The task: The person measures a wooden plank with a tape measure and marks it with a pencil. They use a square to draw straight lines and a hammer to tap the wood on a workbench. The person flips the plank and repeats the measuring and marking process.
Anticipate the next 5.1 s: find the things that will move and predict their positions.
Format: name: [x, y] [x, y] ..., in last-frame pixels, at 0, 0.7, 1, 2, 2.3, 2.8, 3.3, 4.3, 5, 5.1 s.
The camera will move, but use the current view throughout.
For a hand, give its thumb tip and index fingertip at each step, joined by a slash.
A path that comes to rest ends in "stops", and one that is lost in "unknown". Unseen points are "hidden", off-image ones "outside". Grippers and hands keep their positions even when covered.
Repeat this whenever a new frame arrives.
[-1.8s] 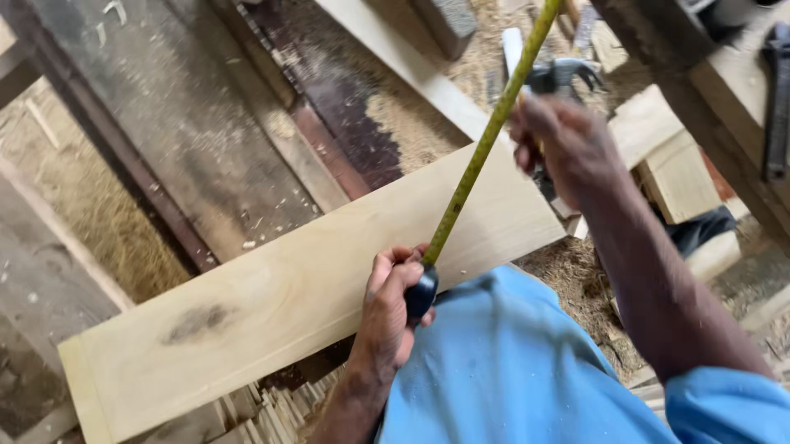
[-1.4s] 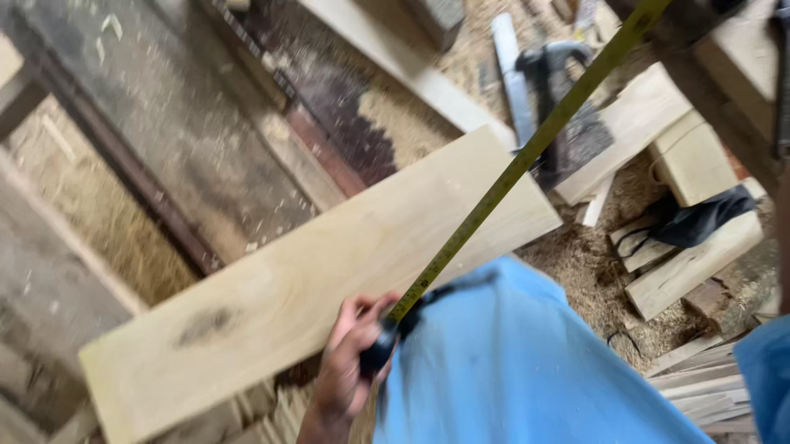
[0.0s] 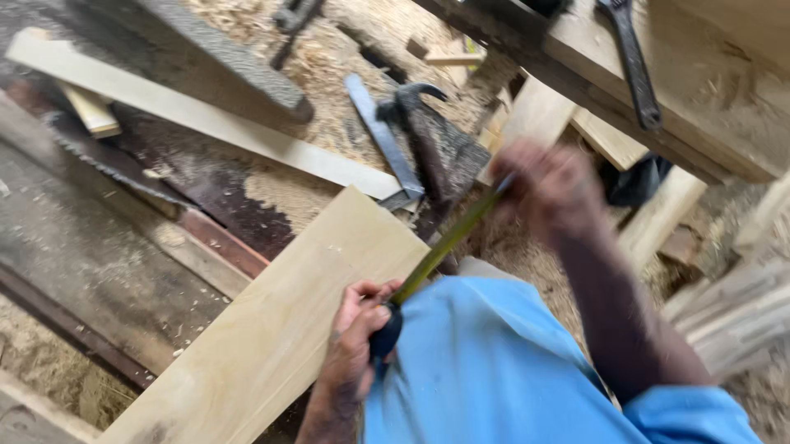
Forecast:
wide pale wooden plank: [259, 352] [259, 352] [259, 352] [247, 350] [249, 352] [232, 370] stops
black and orange tape measure: [385, 329] [557, 180] [719, 75] hidden hidden hidden hidden hidden hidden hidden
yellow pencil: hidden hidden hidden [397, 123] [454, 142] [447, 291] [428, 308] [369, 284] [415, 323] [375, 253]
metal try square: [384, 142] [384, 142] [384, 142] [365, 123] [430, 144] [294, 365] [347, 274] [341, 280] stops
left hand: [381, 312]/[376, 290] [529, 228]/[493, 171] [473, 248]/[465, 217] [347, 343]/[297, 316] [331, 359]/[310, 317] [296, 366]/[284, 339] [275, 234]/[276, 233] [297, 238]/[281, 246] stops
right hand: [511, 152]/[499, 177] [572, 168]/[559, 162] [710, 70]/[713, 72] [384, 154]/[388, 131] [443, 178]/[453, 169] [426, 336]/[434, 310] [412, 315]/[408, 296] [360, 291]/[350, 280] [394, 318]/[384, 300] [354, 268]/[347, 253]

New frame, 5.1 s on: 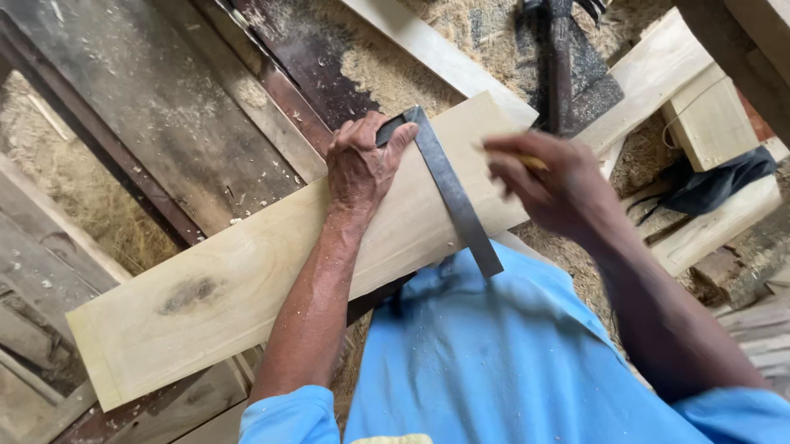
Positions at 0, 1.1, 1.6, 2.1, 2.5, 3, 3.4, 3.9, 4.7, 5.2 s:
wide pale wooden plank: [309, 253] [316, 183] [287, 191] [256, 200] [241, 221] [231, 229] [221, 234] [229, 220] stops
yellow pencil: [518, 158] hidden hidden hidden [446, 84] [411, 102] [411, 102] [482, 25] outside outside
metal try square: [452, 189] [357, 283] [208, 345] [190, 266] [194, 277] [159, 271] [145, 277] [191, 212] [501, 72] [520, 35]
long thin wooden strip: [426, 43] [426, 43] [426, 43] [426, 43] [426, 43] [426, 43] [426, 43] outside outside outside
left hand: [417, 128]/[390, 133] [261, 287]/[253, 285] [163, 309]/[180, 300] [111, 228]/[131, 228] [128, 228]/[133, 247] [108, 243]/[106, 255] [90, 226]/[99, 252] [354, 160]/[354, 168] [525, 169]/[507, 147] [517, 115]/[504, 76]
right hand: [491, 168]/[478, 154] [455, 68]/[465, 77] unknown

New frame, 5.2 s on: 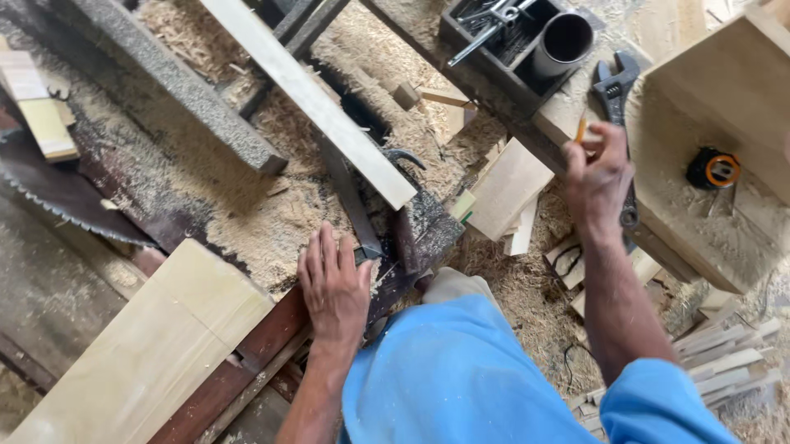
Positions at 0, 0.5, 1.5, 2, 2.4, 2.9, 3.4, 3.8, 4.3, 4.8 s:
yellow pencil: [579, 133] hidden hidden hidden hidden hidden hidden [541, 87] stops
claw hammer: [402, 222] [402, 222] [402, 222] [402, 222] [402, 222] [414, 191] [452, 167] [484, 147] [420, 235] [414, 231]
long thin wooden strip: [296, 89] [296, 89] [296, 89] [296, 89] [306, 177] [343, 163] [332, 150] [323, 139] stops
left hand: [369, 266]/[346, 239] [341, 365]/[336, 350] outside [291, 398]/[283, 397] [340, 377]/[326, 371] [319, 396]/[312, 396] [236, 438]/outside outside [346, 283]/[333, 256] [343, 274]/[338, 255]
right hand: [572, 143]/[583, 134] [515, 110]/[517, 112] [413, 220]/[424, 209] [406, 239]/[419, 211] [352, 220]/[355, 173] [402, 184]/[400, 160] [461, 196]/[466, 187] [486, 185]/[491, 174] [422, 276]/[429, 245] [734, 219]/[731, 207]

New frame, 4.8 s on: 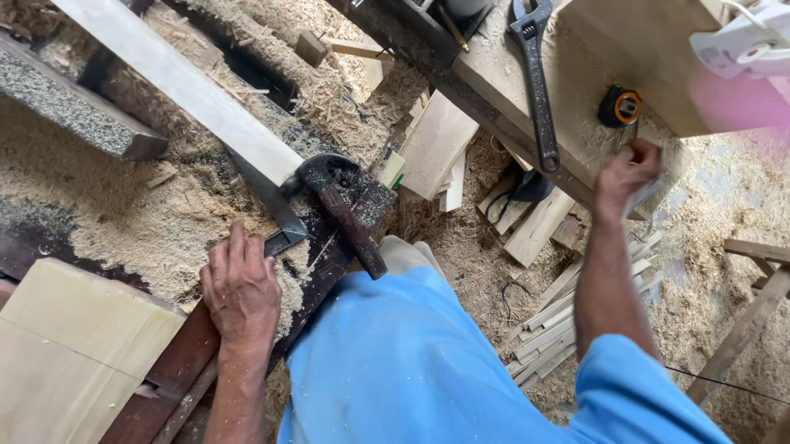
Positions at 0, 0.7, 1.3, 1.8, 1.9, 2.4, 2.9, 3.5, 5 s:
wide pale wooden plank: [62, 370] [62, 370] [62, 370] [36, 416] [32, 414] [21, 407] [16, 409] outside outside
claw hammer: [339, 203] [339, 203] [380, 172] [239, 206] [249, 212] stops
wooden saw sled with reddish fence: [154, 395] [154, 395] [154, 395] outside outside outside outside outside outside
left hand: [267, 262]/[256, 242] [332, 306]/[333, 272] outside outside outside outside outside outside outside
right hand: [634, 147]/[631, 137] [372, 274]/[370, 268] [367, 193]/[381, 189] [203, 252]/[216, 236] [127, 292]/[146, 260] [156, 275]/[182, 259] [156, 261]/[193, 256] [57, 250]/[108, 241] [84, 251]/[107, 247]

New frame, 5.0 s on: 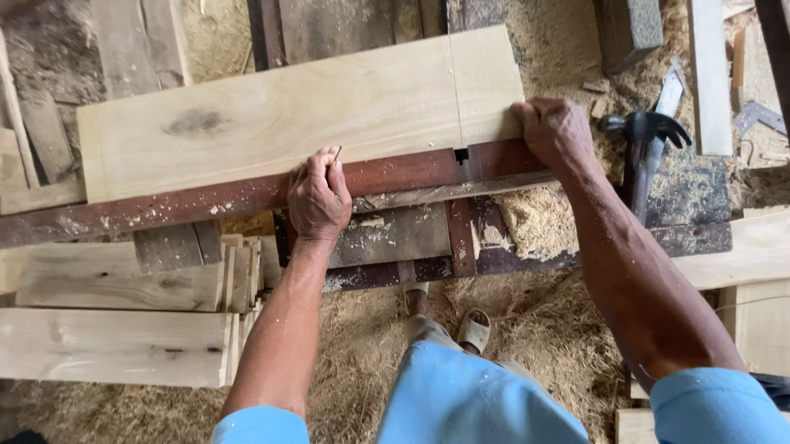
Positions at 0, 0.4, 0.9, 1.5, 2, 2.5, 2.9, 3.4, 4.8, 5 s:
wide pale wooden plank: [302, 117] [303, 118] [302, 118] [307, 119] [307, 118] [308, 120] [331, 141] stops
claw hammer: [639, 160] [639, 161] [576, 119] [580, 123] [600, 111] [613, 118] [432, 174] [264, 157] [154, 131] [163, 131]
small nail: [337, 153] [337, 153] [338, 153] [338, 154] [337, 155] [340, 155] [203, 176] [37, 202] [87, 186] [90, 187]
wooden saw sled with reddish fence: [272, 194] [277, 193] [272, 192] [273, 192] [268, 194] [272, 193] [211, 241] stops
left hand: [332, 160]/[331, 160] [330, 159]/[330, 160] [333, 161]/[332, 161] [331, 162]/[331, 161] [333, 162]/[331, 163] [332, 159]/[332, 156] [336, 160]/[342, 149] [40, 206]/[41, 200] [87, 187]/[85, 188] [90, 189]/[89, 189]
right hand: [521, 95]/[517, 106] [617, 199]/[643, 196] [568, 159]/[576, 142] [577, 159]/[584, 147] [594, 152]/[606, 136] [603, 165]/[614, 144] [413, 212]/[416, 211] [260, 198]/[271, 188] [149, 159]/[156, 127] [158, 157]/[165, 126]

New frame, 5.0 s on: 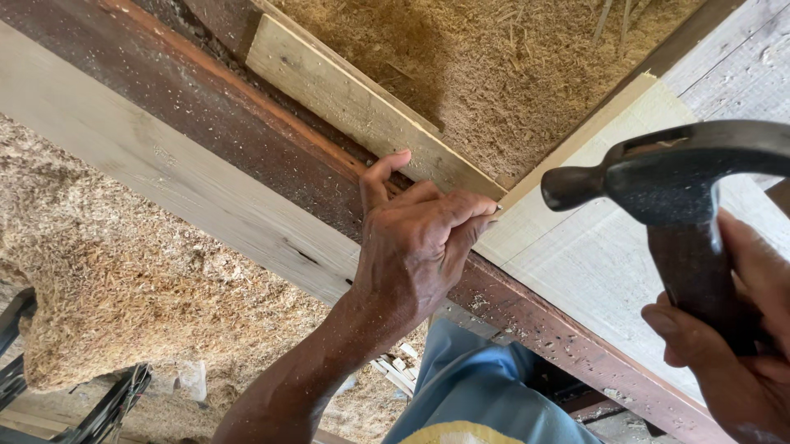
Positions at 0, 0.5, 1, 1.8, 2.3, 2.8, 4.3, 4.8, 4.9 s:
wide pale wooden plank: [685, 271] [685, 271] [685, 271] [685, 271] [685, 271] [711, 279] [762, 285] [721, 290] [697, 307]
claw hammer: [685, 241] [618, 238] [696, 209] outside outside hidden outside outside outside
wooden saw sled with reddish fence: [494, 296] [494, 296] [494, 296] [494, 296] [494, 296] [494, 296] [622, 315] [622, 361] [596, 370]
left hand: [493, 217]/[490, 216] [493, 219]/[492, 216] [489, 214]/[490, 215] [488, 210]/[486, 216] [574, 169]/[536, 93] [580, 161]/[545, 124] [769, 413]/[775, 376] [738, 412]/[750, 382] [707, 409]/[718, 381]
right hand: [653, 307]/[692, 222] [642, 322]/[659, 233] [666, 310]/[698, 235] [706, 276]/[753, 188] [771, 425]/[781, 372] outside outside outside outside

